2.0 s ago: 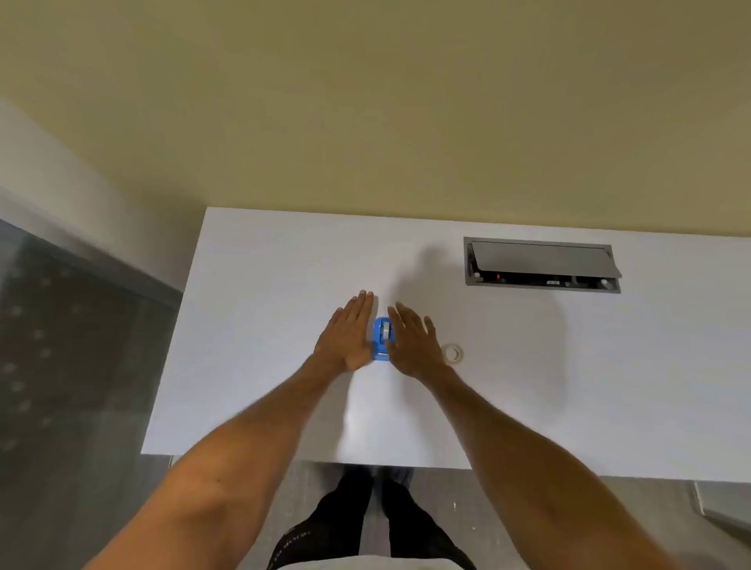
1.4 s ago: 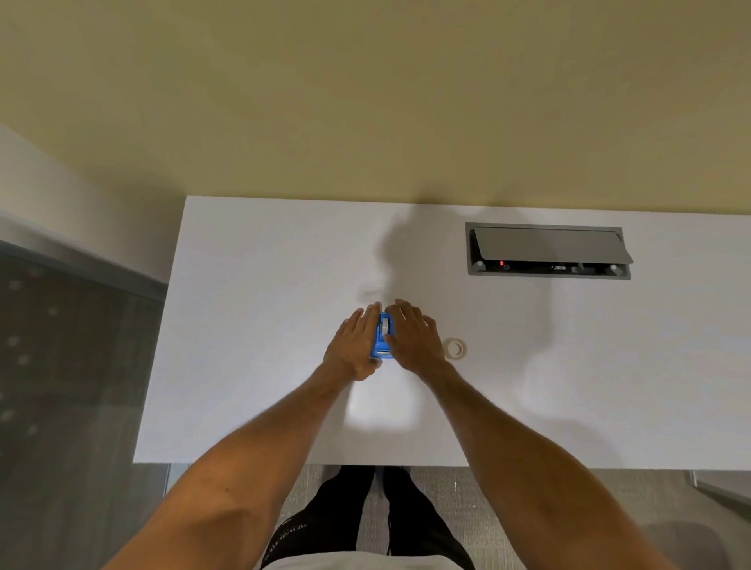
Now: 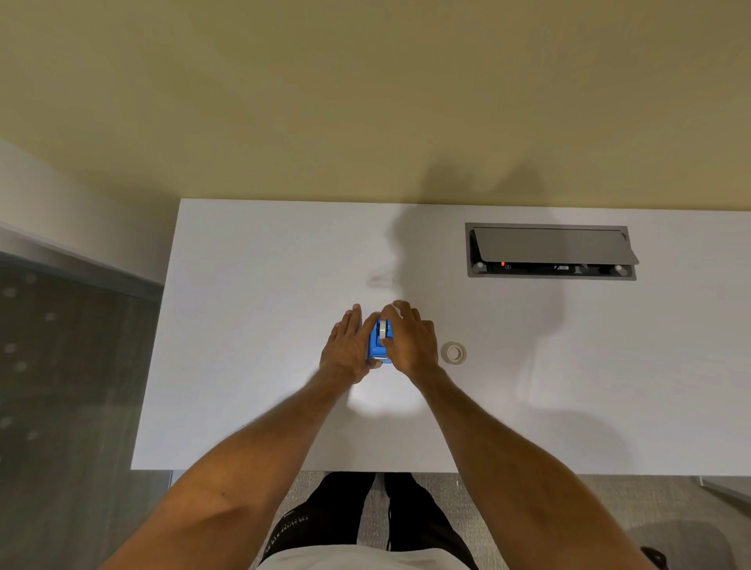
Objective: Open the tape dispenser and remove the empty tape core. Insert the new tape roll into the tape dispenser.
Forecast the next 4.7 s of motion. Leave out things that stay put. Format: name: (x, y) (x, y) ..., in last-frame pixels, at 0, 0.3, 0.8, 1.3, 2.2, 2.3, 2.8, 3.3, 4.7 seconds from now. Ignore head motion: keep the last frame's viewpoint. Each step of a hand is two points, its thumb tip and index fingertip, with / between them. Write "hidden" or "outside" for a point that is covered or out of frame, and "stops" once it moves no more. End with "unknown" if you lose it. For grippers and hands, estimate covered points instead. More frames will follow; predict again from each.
empty white tape core: (383, 329) (383, 328) (383, 328) (379, 339) (380, 350) (378, 352) (373, 353) (363, 353) (311, 330)
black dispenser spindle: hidden hidden (378, 329) (373, 342) (379, 353) (377, 355) (373, 356) (374, 352) (364, 337)
left hand: (384, 359)/(372, 311) (385, 359)/(372, 312) (367, 356)/(360, 315) (361, 339)/(375, 335) (375, 352)/(385, 345) (374, 353)/(384, 346) (365, 341)/(385, 349) (367, 342)/(384, 346) (314, 341)/(309, 319)
right hand: (380, 336)/(388, 310) (379, 336)/(388, 310) (381, 333)/(388, 311) (379, 354)/(385, 333) (393, 363)/(388, 342) (390, 364)/(387, 344) (382, 367)/(387, 347) (381, 360)/(378, 344) (363, 340)/(361, 330)

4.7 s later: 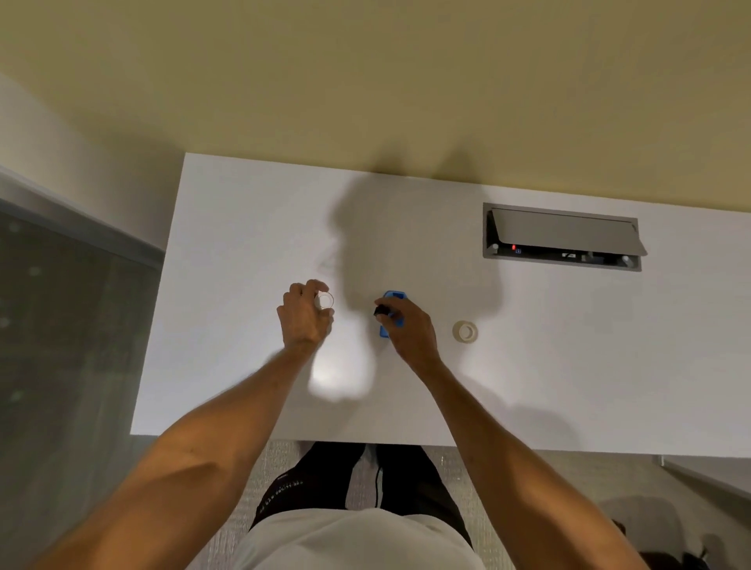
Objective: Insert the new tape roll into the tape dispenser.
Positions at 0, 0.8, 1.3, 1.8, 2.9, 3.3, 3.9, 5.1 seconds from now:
black dispenser spindle: (383, 310) (407, 318) (419, 326) (418, 321) (415, 319) (422, 319) (422, 322) (420, 328)
beige tape roll: (466, 333) (466, 333) (466, 333) hidden (467, 331) (451, 324) (427, 329) (420, 326)
left hand: (329, 312)/(324, 290) (386, 336)/(395, 312) (420, 341)/(410, 325) (415, 331)/(412, 315) (410, 330)/(413, 318) (413, 329)/(418, 315) (409, 331)/(420, 319) (407, 331)/(413, 317)
right hand: (382, 314)/(379, 303) (411, 326)/(412, 315) (435, 335)/(433, 329) (454, 342)/(447, 327) (469, 338)/(480, 323) (451, 338)/(456, 330) (428, 348)/(436, 323) (420, 344)/(427, 317)

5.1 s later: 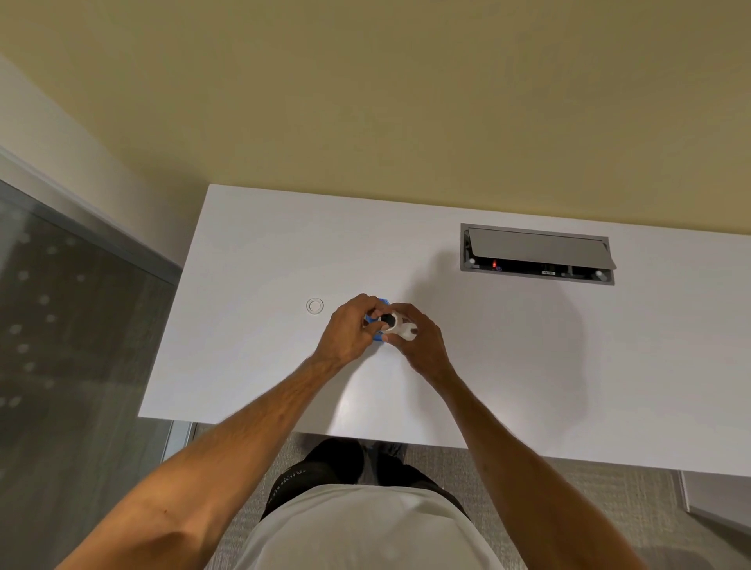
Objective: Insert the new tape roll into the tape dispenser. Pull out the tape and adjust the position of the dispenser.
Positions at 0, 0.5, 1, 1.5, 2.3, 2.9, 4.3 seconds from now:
black dispenser spindle: (388, 320) (390, 327) (386, 325) (374, 315) (377, 303) stops
beige tape roll: (392, 322) (395, 330) (392, 327) (379, 313) (378, 301) stops
left hand: (376, 321)/(383, 311) (379, 326)/(386, 320) (370, 328)/(383, 321) (356, 320)/(370, 309) (375, 332)/(367, 294) stops
right hand: (387, 333)/(395, 310) (387, 340)/(394, 317) (385, 338)/(389, 312) (376, 323)/(384, 298) (379, 308)/(386, 294) stops

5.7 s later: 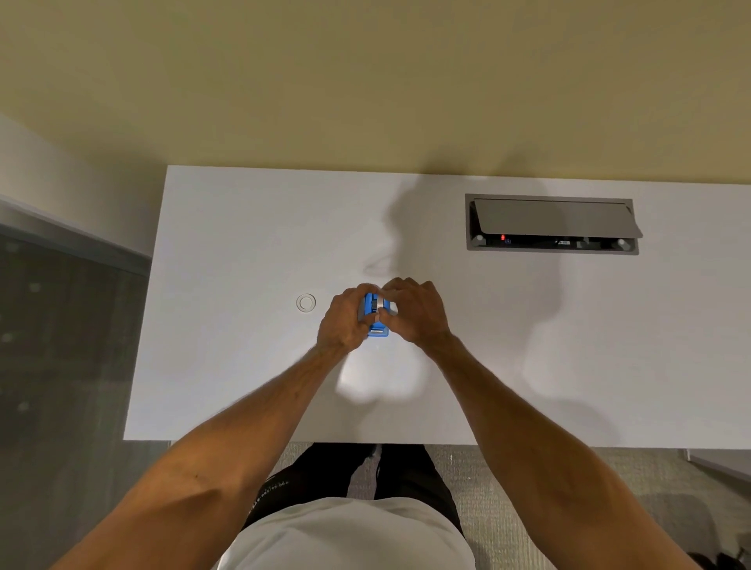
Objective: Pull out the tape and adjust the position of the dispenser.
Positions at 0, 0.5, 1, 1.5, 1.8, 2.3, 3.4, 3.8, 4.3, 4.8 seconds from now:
right hand: (380, 304)/(383, 291) (385, 295)/(394, 300) (381, 297)/(387, 294) (381, 303)/(395, 302) (385, 300)/(397, 305) (383, 302)/(385, 291) (382, 287)/(386, 288) (375, 300)/(383, 287) (381, 290)/(388, 293) (377, 301)/(383, 289)

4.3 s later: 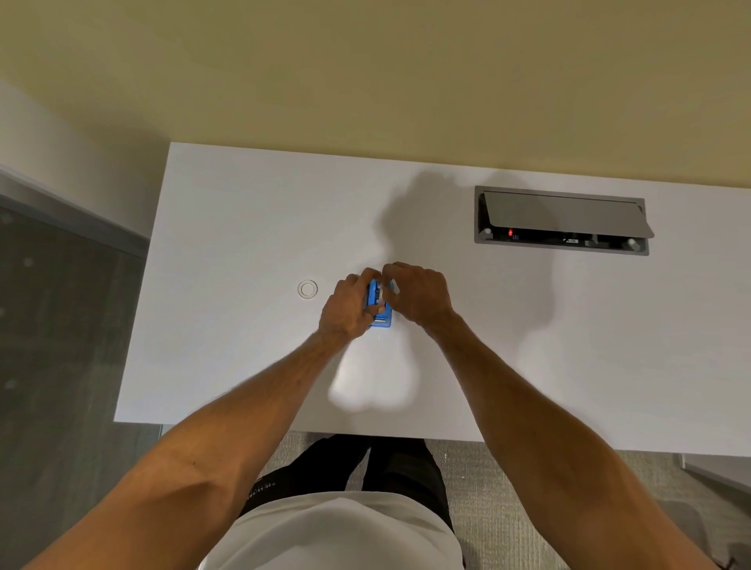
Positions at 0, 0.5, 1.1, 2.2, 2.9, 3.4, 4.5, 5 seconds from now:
right hand: (385, 278)/(393, 282) (381, 290)/(388, 278) (379, 295)/(389, 282) (381, 292)/(390, 280) (385, 290)/(392, 282) (380, 294)/(389, 284) stops

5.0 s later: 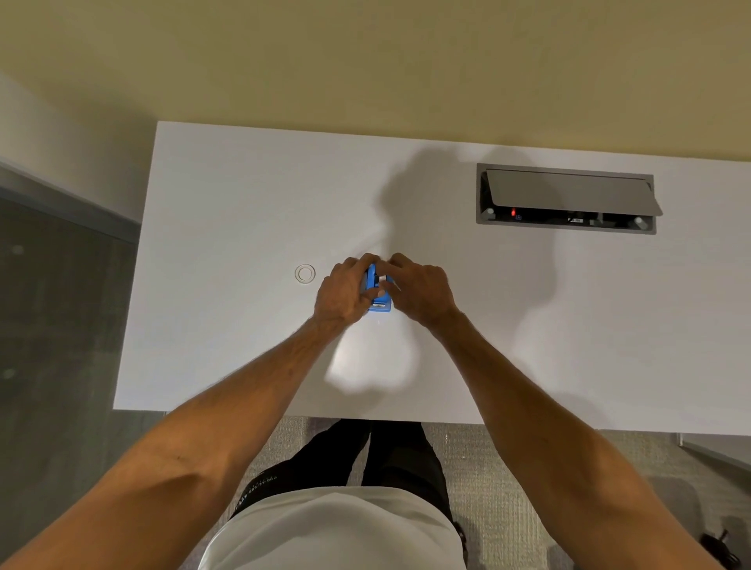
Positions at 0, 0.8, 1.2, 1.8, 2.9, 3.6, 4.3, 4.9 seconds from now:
left hand: (384, 288)/(376, 263) (376, 295)/(374, 265) (365, 293)/(372, 267) (374, 305)/(367, 259) (374, 314)/(369, 262) (374, 311)/(368, 263) (366, 315)/(367, 263) (347, 306)/(359, 260)
right hand: (381, 282)/(384, 262) (393, 271)/(393, 268) (385, 281)/(381, 297) (376, 293)/(377, 297) (378, 314)/(374, 322) (381, 316)/(373, 323) (378, 314)/(372, 320) (386, 318)/(379, 321)

